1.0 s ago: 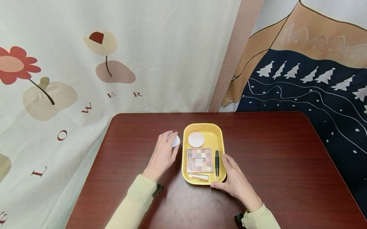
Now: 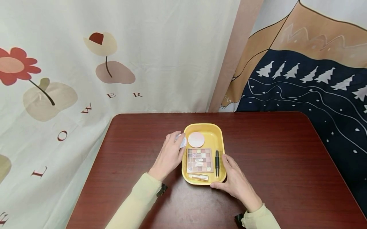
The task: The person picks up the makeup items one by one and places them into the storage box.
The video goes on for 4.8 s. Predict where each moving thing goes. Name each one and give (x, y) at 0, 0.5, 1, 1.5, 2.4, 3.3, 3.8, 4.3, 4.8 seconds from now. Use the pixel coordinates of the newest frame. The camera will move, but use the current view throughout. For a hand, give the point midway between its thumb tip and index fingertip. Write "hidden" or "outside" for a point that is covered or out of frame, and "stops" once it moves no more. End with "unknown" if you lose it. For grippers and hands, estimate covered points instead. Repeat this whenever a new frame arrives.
small round white compact: (182, 141) (185, 141) (189, 142) (193, 142) (200, 142) (205, 140) (208, 141) (210, 141) (212, 140)
left hand: (179, 141) (183, 142) (187, 142) (190, 143) (196, 143) (203, 144) (205, 143) (207, 143) (209, 142)

